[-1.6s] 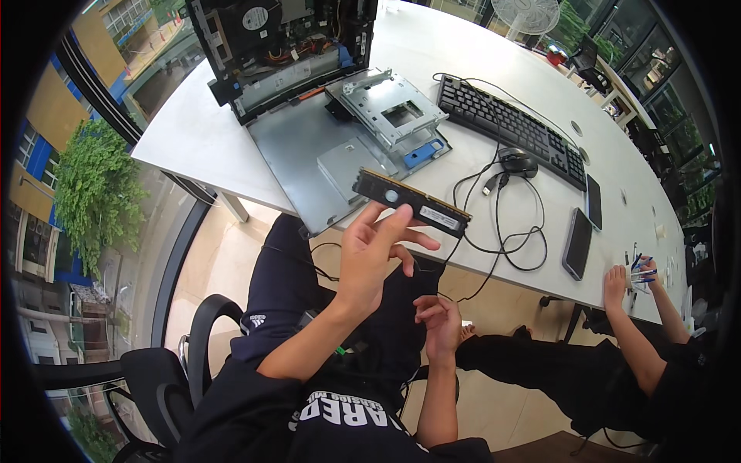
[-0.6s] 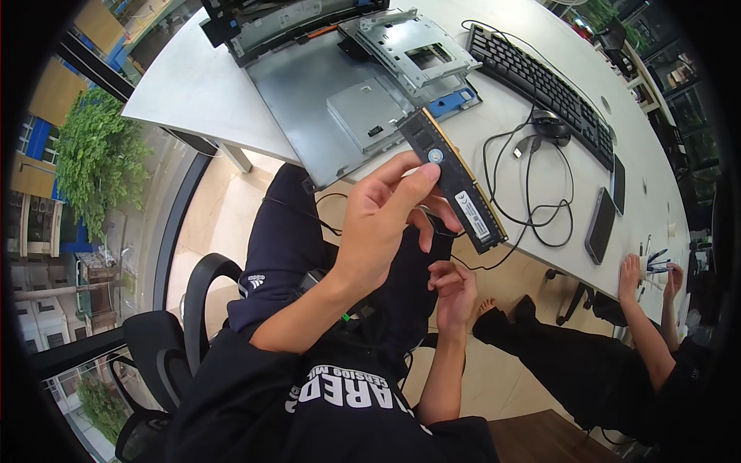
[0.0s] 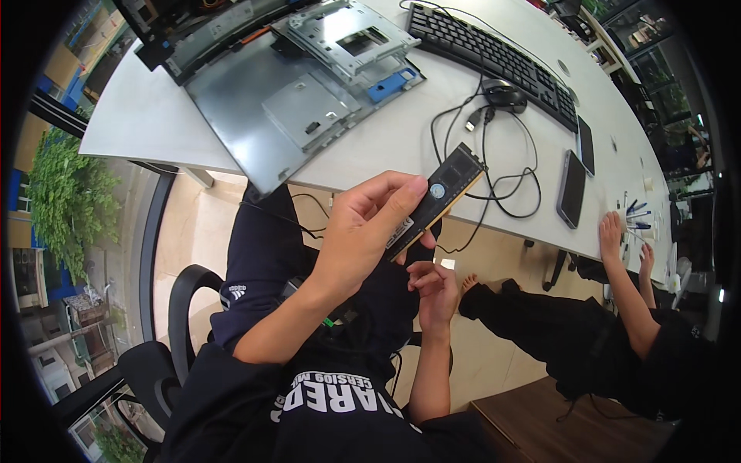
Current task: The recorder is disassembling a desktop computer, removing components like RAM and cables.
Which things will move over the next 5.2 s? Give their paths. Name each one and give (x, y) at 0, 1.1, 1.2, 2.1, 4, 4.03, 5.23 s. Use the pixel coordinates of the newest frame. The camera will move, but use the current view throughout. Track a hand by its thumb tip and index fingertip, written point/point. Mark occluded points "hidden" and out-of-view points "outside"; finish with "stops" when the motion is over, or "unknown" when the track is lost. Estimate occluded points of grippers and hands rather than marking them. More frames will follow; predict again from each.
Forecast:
black RAM stick: (433, 203) (441, 232) (435, 228) (432, 228) (432, 228) (432, 229) (425, 212)
left hand: (415, 185)/(432, 191) (439, 231)/(441, 229) (433, 227)/(436, 227) (430, 232)/(430, 227) (427, 226)/(431, 227) (426, 225)/(432, 227) (429, 222)/(430, 199)
right hand: (441, 268)/(418, 284) (436, 256)/(415, 267) (432, 251)/(415, 258) (434, 250)/(415, 261) (433, 252)/(412, 260) (433, 251)/(413, 256) (433, 254)/(414, 273)

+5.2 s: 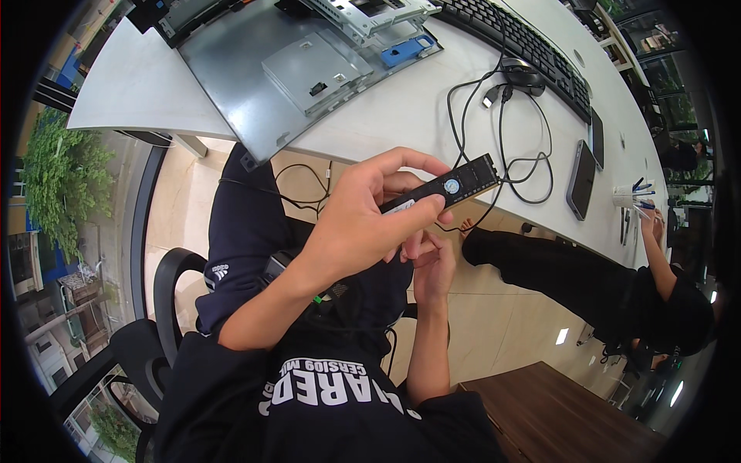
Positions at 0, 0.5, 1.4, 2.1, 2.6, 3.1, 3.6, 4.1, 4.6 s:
black RAM stick: (440, 191) (440, 188) (443, 205) (442, 207) (443, 207) (440, 210) stops
left hand: (444, 203)/(444, 177) (444, 200)/(442, 173) (436, 188)/(438, 194) (435, 200)/(437, 199) (438, 204)/(436, 201) (434, 200)/(433, 202) (437, 214)/(433, 203) (438, 207)/(435, 205) (437, 185)/(446, 196)
right hand: (437, 234)/(416, 253) (438, 233)/(412, 254) (436, 234)/(410, 252) (437, 234)/(411, 252) (437, 234)/(413, 254) (437, 235)/(411, 253) (437, 234)/(417, 223) (437, 234)/(412, 252) (438, 230)/(418, 246)

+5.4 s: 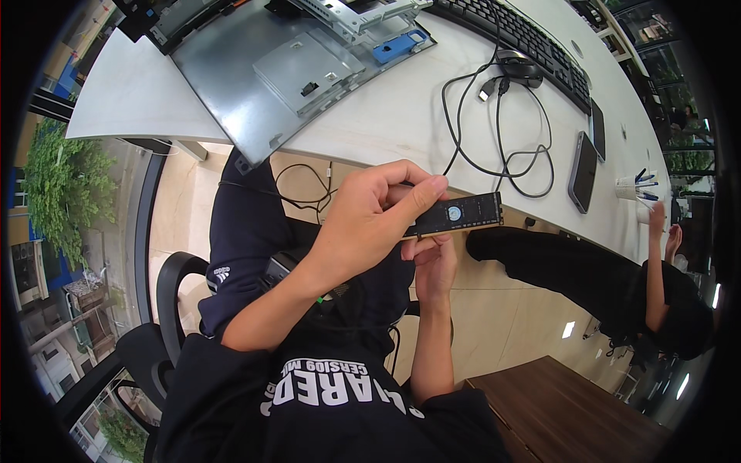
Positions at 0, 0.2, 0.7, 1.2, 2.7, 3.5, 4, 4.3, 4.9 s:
black RAM stick: (443, 215) (444, 217) (443, 212) (423, 161) (353, 11) stops
left hand: (440, 183)/(440, 200) (442, 190)/(440, 199) (432, 184)/(442, 187) (427, 222)/(432, 138) (285, 2)/outside (162, 1)/(116, 10) (154, 20)/(123, 13) (148, 33)/(119, 20) (159, 15)/(135, 1)
right hand: (443, 226)/(417, 233) (443, 228)/(418, 228) (440, 228)/(416, 231) (436, 232)/(409, 249) stops

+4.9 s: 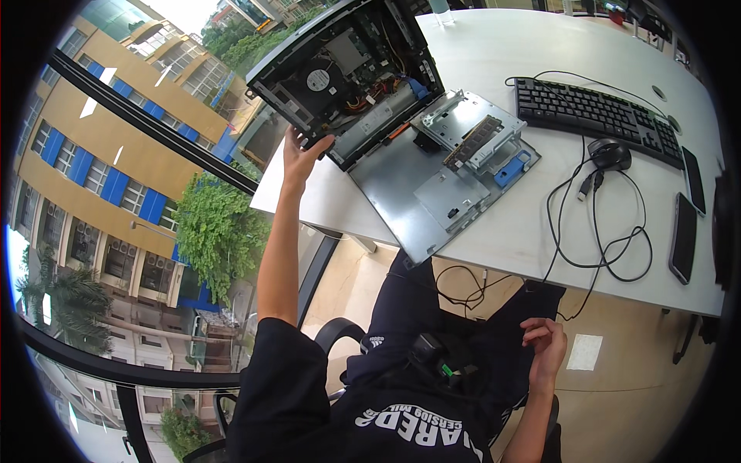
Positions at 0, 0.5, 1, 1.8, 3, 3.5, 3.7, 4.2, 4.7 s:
left hand: (332, 139)/(306, 120) (326, 151)/(296, 123) (325, 150)/(297, 122) (326, 148)/(305, 121) (326, 155)/(304, 127) (336, 194)/(338, 177) (336, 196)/(339, 179) (327, 236)/(335, 218) (294, 250)/(292, 251)

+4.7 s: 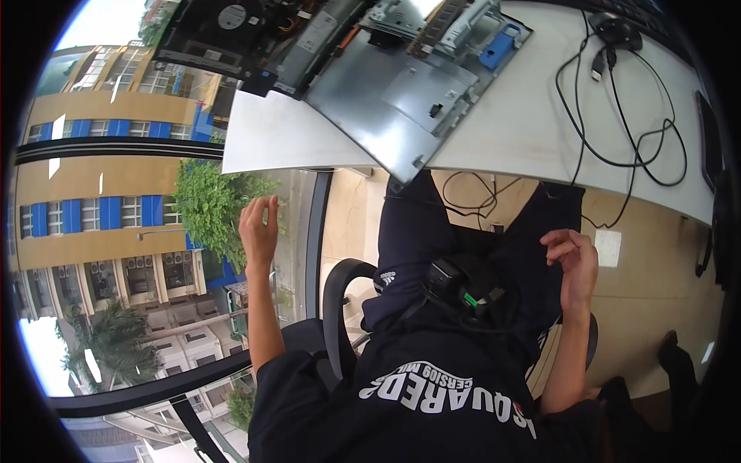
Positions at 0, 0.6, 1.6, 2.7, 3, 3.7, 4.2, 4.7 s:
black RAM stick: (439, 25) (439, 25) (439, 21) outside outside outside outside outside
open black desktop computer case: (264, 29) (264, 29) (264, 29) (264, 29) (264, 29) outside outside (282, 2)
left hand: (275, 201)/(273, 201) (278, 175)/(281, 180) (453, 17)/(433, 12) outside outside outside outside outside
right hand: (575, 233)/(552, 256) (578, 232)/(554, 254) (579, 229)/(554, 251) (561, 122)/(524, 165) outside outside outside outside

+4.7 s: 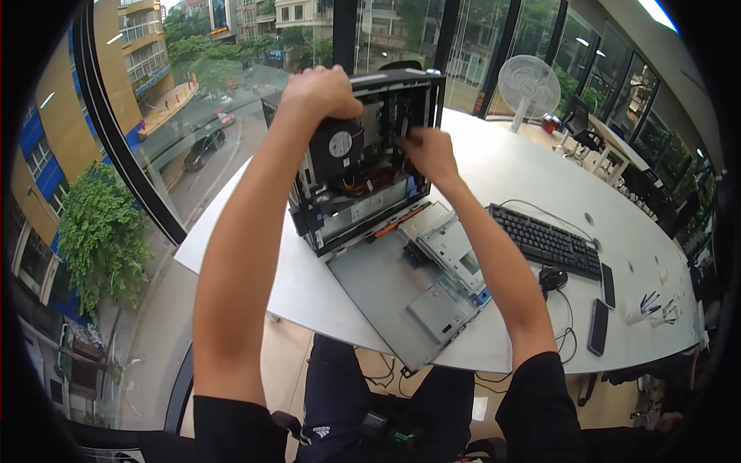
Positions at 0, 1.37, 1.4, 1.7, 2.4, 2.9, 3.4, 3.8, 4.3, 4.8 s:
black RAM stick: (404, 141) (397, 115) (398, 115) (394, 114) (393, 115) (402, 114) (405, 121) (408, 127) (412, 135) (420, 127)
open black desktop computer case: (359, 156) (365, 155) (366, 155) (362, 153) (356, 155) (351, 154) (338, 152) (335, 149) (340, 150) (342, 148)
left hand: (358, 113)/(332, 80) (360, 108)/(333, 80) (360, 108)/(334, 80) (361, 107)/(335, 79) (362, 114)/(330, 86) (392, 62)/(339, 62) (391, 65)/(351, 75) (389, 63)/(351, 78) (390, 66)/(352, 76) (385, 62)/(358, 66)
right hand: (401, 140)/(410, 146) (395, 114)/(400, 111) (396, 114)/(400, 111) (393, 111)/(400, 112) (393, 115)/(401, 112) (397, 120)/(402, 118) (392, 128)/(390, 128) (394, 121)/(395, 120) (417, 152)/(417, 152) (413, 146)/(414, 136)

